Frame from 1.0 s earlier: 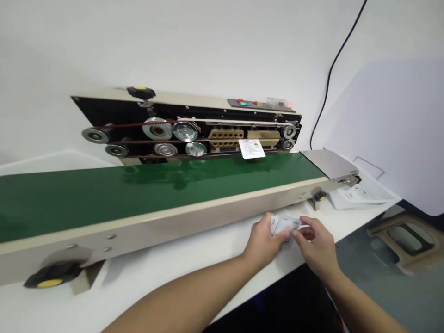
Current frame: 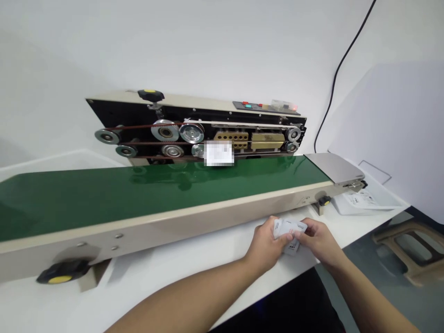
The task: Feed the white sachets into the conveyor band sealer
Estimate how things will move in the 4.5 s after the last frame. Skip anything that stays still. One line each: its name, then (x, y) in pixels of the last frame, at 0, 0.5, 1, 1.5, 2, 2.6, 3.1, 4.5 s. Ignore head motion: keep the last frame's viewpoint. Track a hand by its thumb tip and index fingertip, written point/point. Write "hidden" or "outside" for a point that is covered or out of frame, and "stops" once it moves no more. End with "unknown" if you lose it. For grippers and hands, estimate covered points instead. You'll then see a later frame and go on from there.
white sachet: hidden (303, 231) (393, 129) (312, 142) (298, 144) (282, 144) (54, 126) (54, 126)
right hand: (292, 232)/(296, 234) (305, 232)/(310, 238) (362, 165)/(355, 168) (323, 152)/(319, 155) (311, 152)/(307, 155) (298, 152)/(297, 152) (295, 171)/(293, 168) (303, 223)/(304, 228)

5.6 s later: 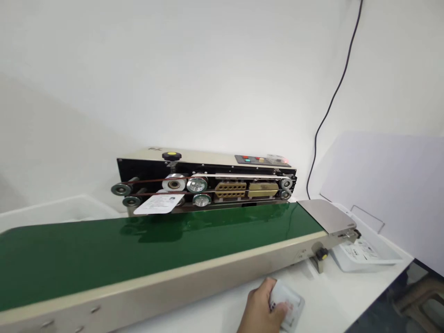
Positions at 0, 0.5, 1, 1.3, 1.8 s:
white sachet: hidden hidden (341, 264) (313, 202) (296, 196)

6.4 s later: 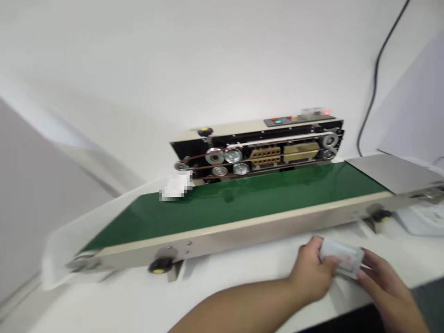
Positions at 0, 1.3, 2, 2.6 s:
white sachet: (341, 256) (411, 182) (347, 152) (333, 154)
right hand: (355, 268)/(354, 253) (431, 193)/(414, 183) (365, 151)/(367, 156) (347, 157)/(345, 158)

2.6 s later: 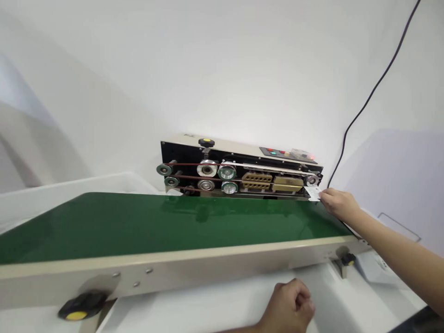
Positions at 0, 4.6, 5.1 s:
white sachet: (314, 193) (137, 192) hidden

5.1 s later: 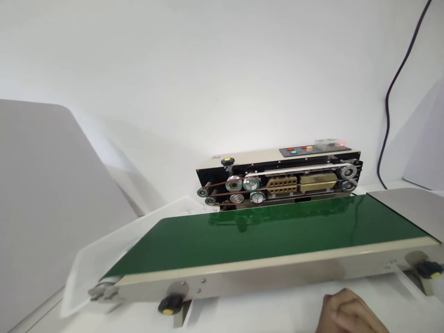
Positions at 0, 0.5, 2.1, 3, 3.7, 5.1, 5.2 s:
thick stack of white sachets: hidden outside hidden hidden outside (382, 303) (383, 304)

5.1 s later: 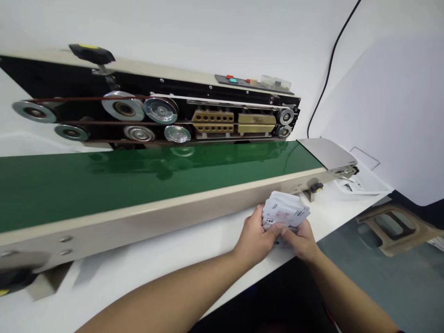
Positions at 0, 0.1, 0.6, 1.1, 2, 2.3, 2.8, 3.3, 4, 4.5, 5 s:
thick stack of white sachets: (286, 214) (287, 214) (289, 215) (289, 216) (289, 219) (288, 223) (289, 223) (280, 213) (283, 213) (282, 219) (283, 222)
white sachet: hidden hidden hidden hidden hidden hidden (283, 256) (283, 256) (244, 309) (242, 310) (349, 244)
left hand: (283, 224)/(276, 213) (283, 224)/(276, 213) (282, 225)/(277, 214) (283, 228)/(277, 212) (287, 235)/(281, 215) (287, 236)/(282, 217) (285, 238)/(281, 210) (282, 228)/(275, 206) (284, 227)/(276, 211) (283, 231)/(277, 214) (279, 234)/(279, 219)
right hand: (282, 227)/(277, 211) (289, 223)/(282, 207) (299, 224)/(319, 204) (293, 219)/(305, 203) (295, 222)/(290, 205) (293, 224)/(289, 216) (284, 232)/(288, 213) (280, 224)/(284, 203) (255, 327)/(247, 296) (251, 315)/(238, 307) (343, 232)/(349, 234)

